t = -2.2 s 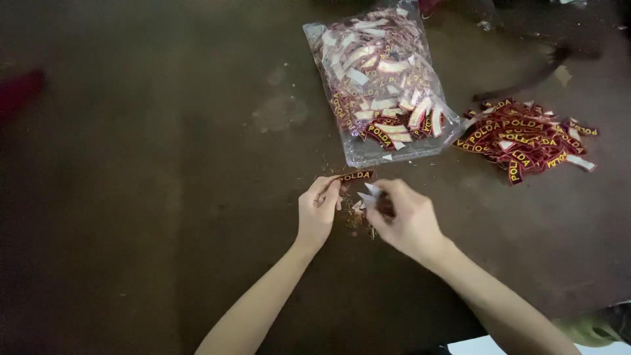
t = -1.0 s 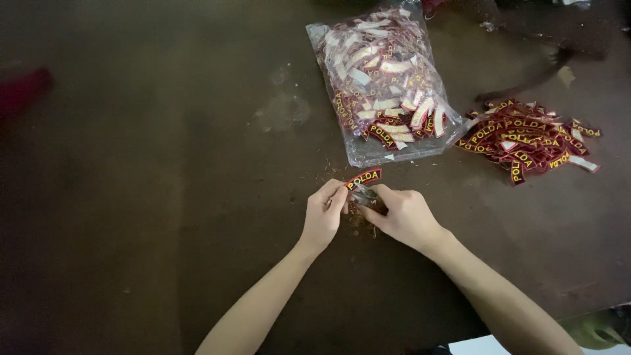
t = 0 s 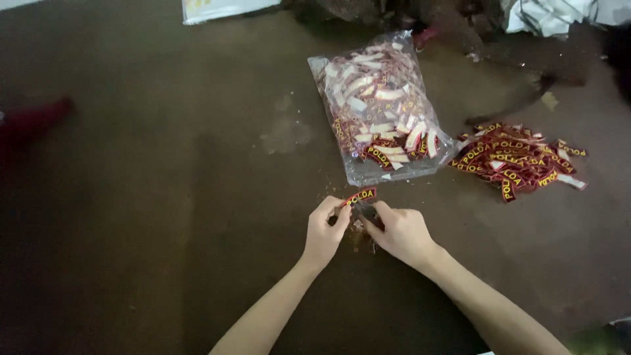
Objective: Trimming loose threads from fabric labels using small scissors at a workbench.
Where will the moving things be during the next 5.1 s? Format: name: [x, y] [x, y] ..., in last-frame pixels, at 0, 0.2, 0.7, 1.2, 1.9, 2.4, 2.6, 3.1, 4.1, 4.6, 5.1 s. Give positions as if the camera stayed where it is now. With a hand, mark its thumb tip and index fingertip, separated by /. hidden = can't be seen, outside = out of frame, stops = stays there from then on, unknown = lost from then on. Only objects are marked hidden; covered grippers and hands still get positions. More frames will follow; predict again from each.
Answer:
small thread snips: [367, 213] [365, 215] [364, 216] [367, 213] [364, 216] [366, 216] [365, 217] [394, 201] [370, 213] stops
right hand: [368, 223]/[376, 214] [364, 224]/[372, 215] [364, 225]/[372, 222] [363, 218]/[369, 222] [362, 225]/[369, 220] [362, 222]/[369, 220] [361, 223]/[369, 221] [373, 206]/[377, 198] [365, 222]/[372, 208] [360, 221]/[369, 210] [367, 218]/[372, 214]

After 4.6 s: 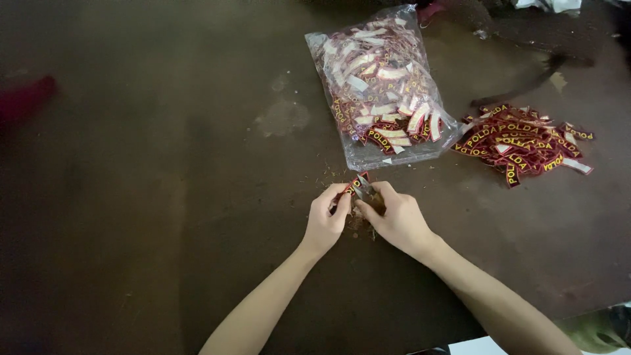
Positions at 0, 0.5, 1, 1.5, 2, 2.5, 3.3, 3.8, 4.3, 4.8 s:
small thread snips: [370, 193] [374, 195] [372, 197] [369, 198] [367, 198] [366, 200] [369, 199] [367, 200] [387, 179] [405, 175]
right hand: [361, 205]/[369, 194] [368, 203]/[372, 198] [369, 202]/[372, 199] [368, 205]/[375, 196] [368, 205]/[374, 198] [364, 205]/[370, 197] [366, 203]/[369, 197] [364, 206]/[369, 199] [376, 190]/[383, 177] [382, 179]/[385, 161]

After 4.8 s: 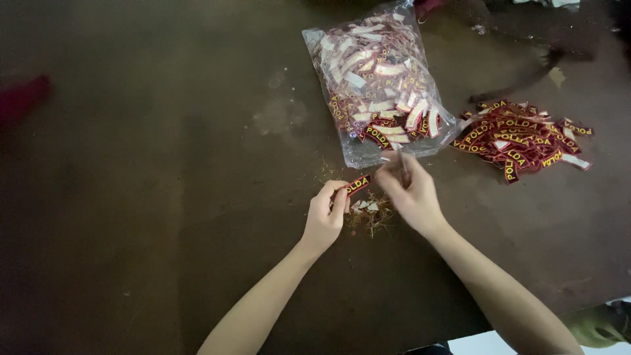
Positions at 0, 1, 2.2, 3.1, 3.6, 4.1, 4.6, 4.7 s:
small thread snips: [403, 171] [372, 186] [365, 197] [372, 187] [365, 201] [365, 202] [365, 195] [366, 194]
maroon POLDA fabric label: [355, 185] [343, 184] [341, 184] [344, 189] [343, 199] [345, 200] [347, 184] [346, 185]
right hand: [380, 175]/[382, 157] [365, 195]/[372, 177] [359, 203]/[363, 188] [367, 192]/[368, 184] [362, 202]/[361, 192] stops

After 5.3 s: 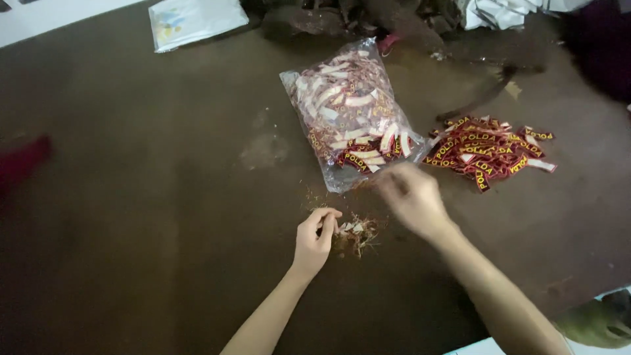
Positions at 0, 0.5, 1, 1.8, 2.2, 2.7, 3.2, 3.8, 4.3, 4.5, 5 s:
small thread snips: [398, 184] [420, 167] [404, 179] [376, 200] [372, 201] [359, 216] [348, 216] [348, 216] [342, 219] [343, 218] [362, 202]
left hand: [330, 215]/[341, 218] [325, 215]/[335, 215] [325, 213]/[336, 215] [324, 215]/[337, 215] [324, 213]/[334, 212] [317, 209]/[327, 216] stops
right hand: [379, 182]/[377, 178] [411, 164]/[411, 155] [395, 160]/[404, 147] [360, 212]/[357, 198] [357, 210]/[355, 200] [352, 224]/[357, 208] [344, 225]/[347, 210] [345, 227]/[353, 218] [343, 227]/[349, 220] [344, 228]/[350, 220] [353, 212]/[354, 204]

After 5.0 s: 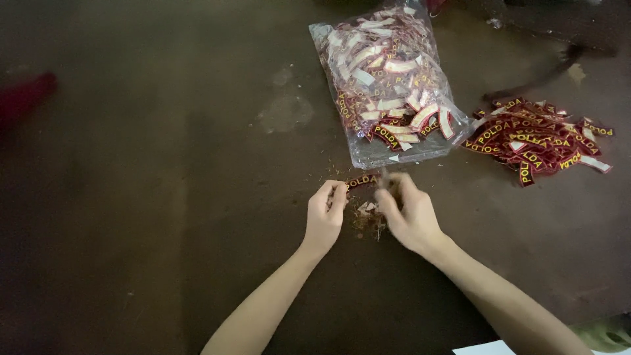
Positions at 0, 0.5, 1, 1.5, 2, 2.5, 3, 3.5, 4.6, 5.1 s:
small thread snips: [389, 184] [391, 190] [377, 195] [371, 199] [373, 199] [371, 196] stops
right hand: [379, 194]/[380, 185] [379, 197]/[386, 183] [375, 201]/[383, 189] [369, 206]/[379, 195] stops

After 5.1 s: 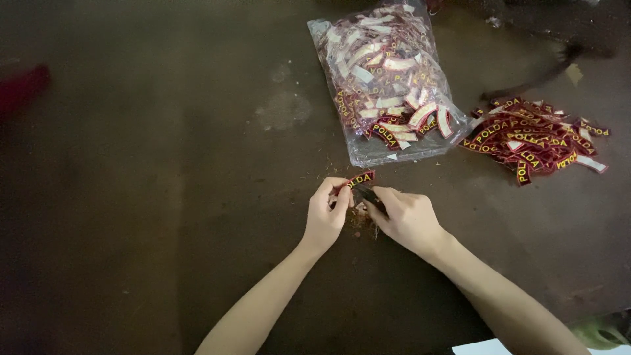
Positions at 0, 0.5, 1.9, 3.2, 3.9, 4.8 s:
small thread snips: [367, 194] [370, 196] [367, 197] [374, 194] [387, 200] [378, 210]
maroon POLDA fabric label: [357, 179] [356, 180] [356, 180] [356, 180] [358, 185] [350, 201]
left hand: [345, 188]/[353, 190] [344, 188]/[354, 192] [345, 188]/[353, 193] [340, 187]/[353, 187] [345, 190]/[355, 189] [354, 199]/[354, 197]
right hand: [370, 203]/[374, 193] [370, 203]/[375, 193] [365, 205]/[371, 194] [371, 201]/[376, 190] [371, 200]/[375, 186] [369, 209]/[369, 207]

